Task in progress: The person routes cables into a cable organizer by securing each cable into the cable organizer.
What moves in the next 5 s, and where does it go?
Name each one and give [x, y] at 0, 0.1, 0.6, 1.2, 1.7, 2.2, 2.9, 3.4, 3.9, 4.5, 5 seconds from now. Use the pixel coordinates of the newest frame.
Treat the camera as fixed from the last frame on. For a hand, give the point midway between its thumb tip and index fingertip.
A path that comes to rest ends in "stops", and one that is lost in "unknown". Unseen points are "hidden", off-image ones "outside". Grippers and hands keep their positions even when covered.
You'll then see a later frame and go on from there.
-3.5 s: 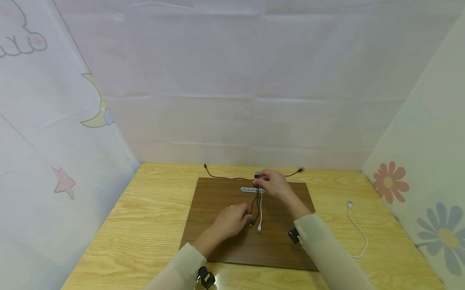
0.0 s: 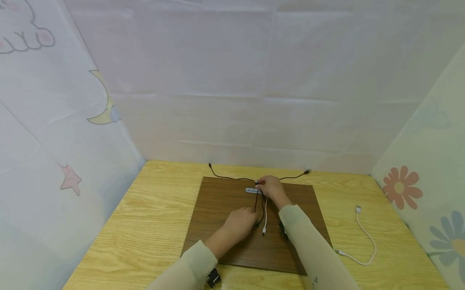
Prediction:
left hand: [256, 223] [256, 223] [253, 225] [252, 226] [253, 225] [253, 224] [252, 225] [253, 227] [253, 226] [233, 225] [230, 231]
right hand: [262, 186] [262, 186] [262, 188] [262, 188] [262, 188] [262, 188] [265, 191] [280, 194] [299, 197] [326, 203] [353, 205]

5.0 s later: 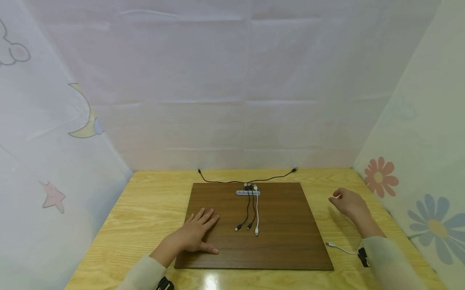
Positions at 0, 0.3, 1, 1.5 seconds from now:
short white USB cable: [353, 253] [353, 253] [357, 239] [355, 235]
right hand: [338, 198] [348, 200] [352, 210] [350, 208]

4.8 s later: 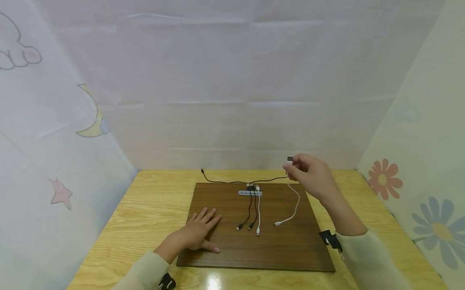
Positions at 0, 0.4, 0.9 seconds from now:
short white USB cable: [299, 198] [291, 199] [282, 200]
right hand: [291, 169] [283, 170] [275, 172]

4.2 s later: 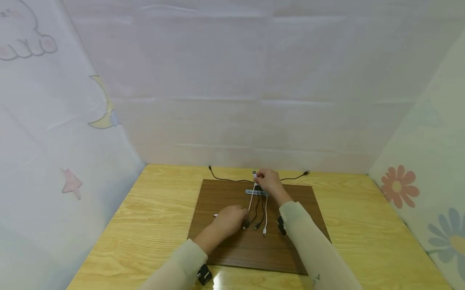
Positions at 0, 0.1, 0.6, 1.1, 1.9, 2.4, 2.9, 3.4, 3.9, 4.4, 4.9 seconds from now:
right hand: [260, 179] [259, 179] [258, 182] [257, 184] [257, 186] [256, 186] [256, 186] [256, 186] [256, 186] [261, 183] [277, 181]

